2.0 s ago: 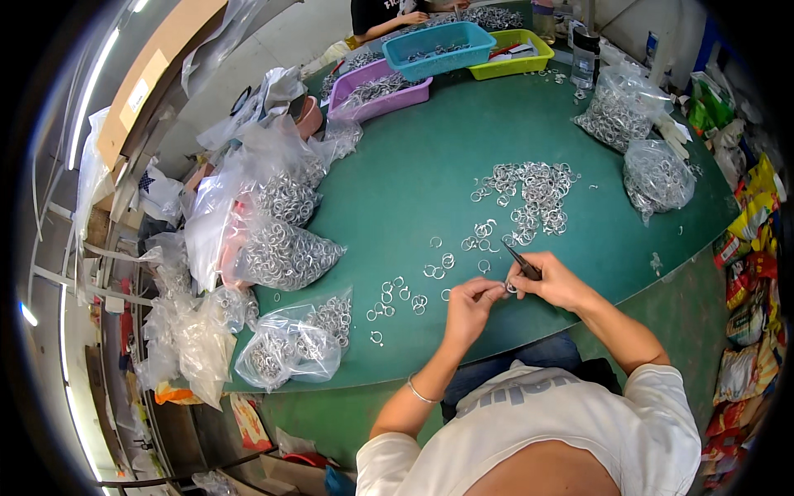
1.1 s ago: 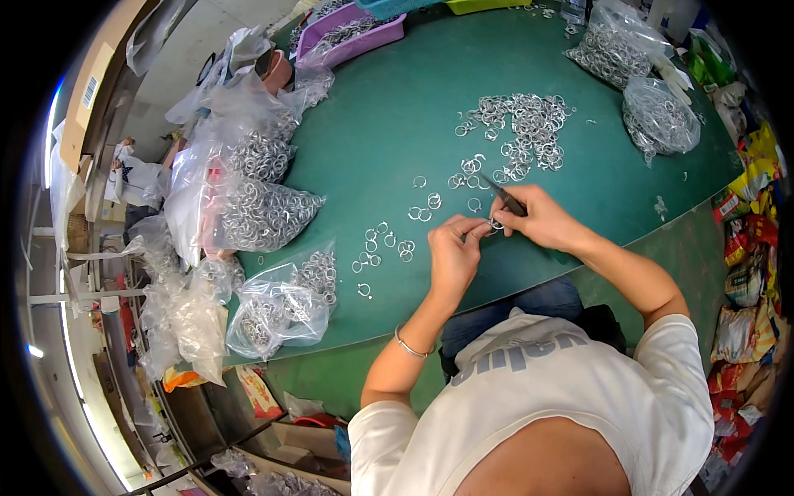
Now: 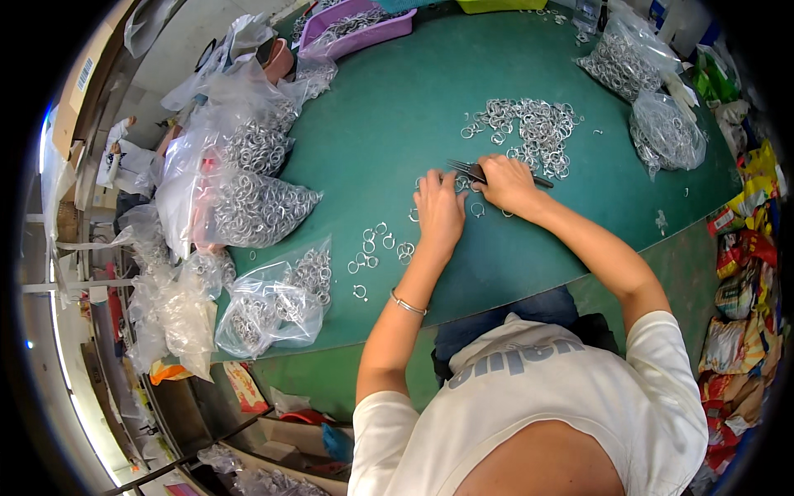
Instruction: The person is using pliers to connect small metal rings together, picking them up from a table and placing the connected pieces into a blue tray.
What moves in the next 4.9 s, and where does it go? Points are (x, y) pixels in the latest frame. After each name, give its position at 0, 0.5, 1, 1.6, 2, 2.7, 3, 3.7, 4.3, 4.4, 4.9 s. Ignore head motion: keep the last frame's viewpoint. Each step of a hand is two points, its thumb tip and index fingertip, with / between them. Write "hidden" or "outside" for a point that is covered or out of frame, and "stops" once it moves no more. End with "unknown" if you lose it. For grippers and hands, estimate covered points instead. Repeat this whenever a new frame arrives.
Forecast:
dark pliers with green handle: (486, 174) (489, 163) (516, 166) (520, 184) (511, 212) (509, 224) (509, 225) (523, 216) (528, 210) stops
small silver metal ring: hidden hidden (492, 178) (487, 187) (477, 195) (500, 222) (498, 224) (498, 218) (474, 209) stops
left hand: (456, 195)/(452, 178) (422, 191)/(417, 174) (484, 190)/(484, 182) (483, 199)/(482, 193) (476, 207)/(473, 197) (497, 232)/(495, 213) (495, 231)/(494, 212) (490, 220)/(499, 212) (460, 223)/(462, 216) (455, 219)/(455, 208) (491, 237)/(489, 226)
right hand: (482, 184)/(487, 175) (484, 171)/(488, 161) (495, 174)/(498, 177) (498, 191)/(503, 189) (502, 220)/(510, 205) (512, 227)/(518, 215) (512, 229)/(518, 221) (506, 219)/(499, 225) (502, 222)/(503, 222) (504, 210)/(504, 214) (500, 215)/(499, 214)

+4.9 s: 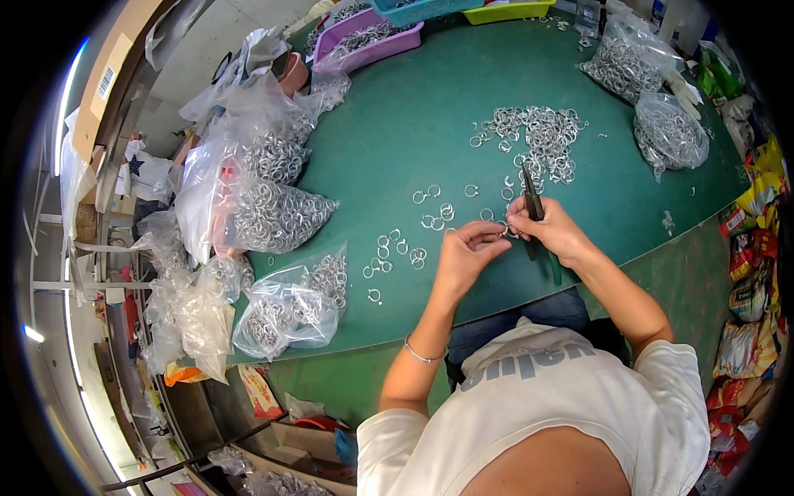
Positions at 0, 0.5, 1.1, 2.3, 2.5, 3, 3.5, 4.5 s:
dark pliers with green handle: (535, 208) (520, 228) (518, 240) (521, 244) (521, 246) (522, 247) (542, 224) (534, 184)
small silver metal ring: (506, 229) (485, 216) (485, 224) (513, 242) (513, 245) (513, 245) (517, 231) hidden
left hand: (501, 241)/(498, 231) (482, 225)/(480, 216) (482, 232)/(478, 222) (514, 251)/(511, 231) (516, 257)/(513, 236) (517, 257)/(514, 243) (510, 234)/(513, 227) (474, 222)/(464, 199)
right hand: (508, 219)/(508, 218) (509, 233)/(526, 230) (504, 251)/(522, 234) (524, 248)/(522, 234) (524, 250)/(521, 237) (524, 251)/(524, 238) (526, 231)/(518, 241) (533, 191)/(528, 182)

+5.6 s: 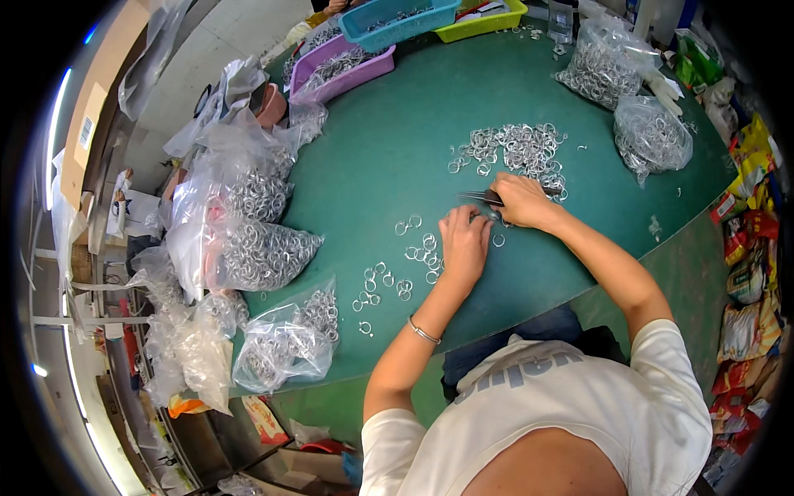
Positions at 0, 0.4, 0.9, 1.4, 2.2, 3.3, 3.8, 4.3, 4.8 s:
dark pliers with green handle: (495, 198) (496, 200) (501, 186) (515, 184) (524, 201) (686, 187) (684, 162) (697, 138) (697, 165)
small silver metal ring: hidden hidden (488, 206) (487, 221) (493, 219) (513, 200) (494, 162) hidden hidden
bunch of silver metal rings: (521, 149) (521, 149) (521, 149) (521, 149) (521, 149) (521, 149) (521, 149) (526, 157) (501, 167)
left hand: (487, 226)/(483, 213) (500, 224)/(491, 206) (491, 214)/(486, 194) (489, 222)/(485, 212) (480, 217)/(493, 226) (509, 210)/(516, 208) (501, 178)/(495, 161) (532, 190)/(539, 163) (502, 176)/(502, 164)
right hand: (496, 206)/(497, 197) (500, 212)/(496, 198) (492, 203)/(496, 199) (506, 193)/(508, 193) (501, 214)/(501, 217) (676, 168)/(672, 172) (679, 141)/(675, 145) (691, 139)/(693, 137) (688, 155)/(686, 160)

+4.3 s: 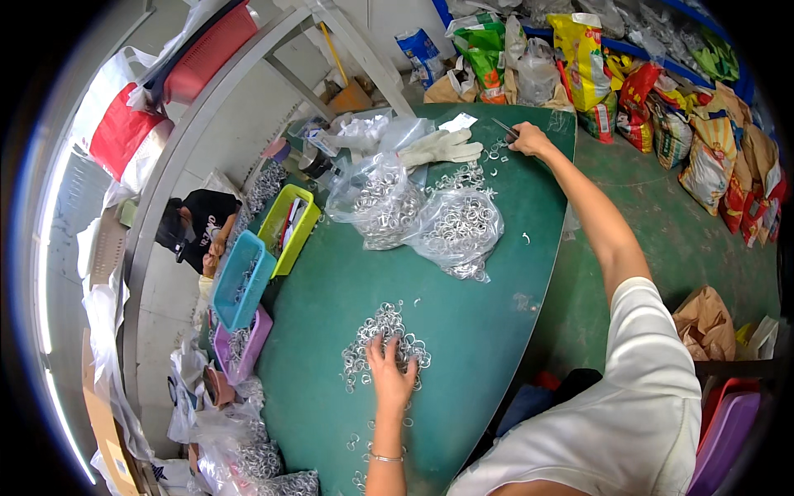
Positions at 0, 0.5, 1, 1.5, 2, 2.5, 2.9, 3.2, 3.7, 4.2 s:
dark pliers with green handle: (517, 135) (527, 180) (411, 322) (395, 289) (427, 329) (411, 372) (407, 384) (413, 376) (405, 385) (412, 390)
bunch of silver metal rings: (386, 343) (379, 360) (371, 365) (367, 354) (369, 347) stops
left hand: (412, 358)/(399, 337) (385, 366)/(377, 359) (353, 371)/(350, 363) (343, 359)/(330, 343) (410, 389)/(400, 377) (365, 387)/(352, 372) (386, 440)/(374, 431) (405, 422)/(399, 414) (422, 426)/(407, 419) (407, 408)/(403, 404)
right hand: (514, 145)/(515, 139) (511, 185)/(514, 189) (413, 337)/(415, 326) (401, 300)/(401, 291) (430, 340)/(427, 326) (407, 390)/(410, 389) (409, 396)/(408, 389) (416, 387)/(415, 376) (406, 387)/(397, 383) (410, 404)/(407, 398)

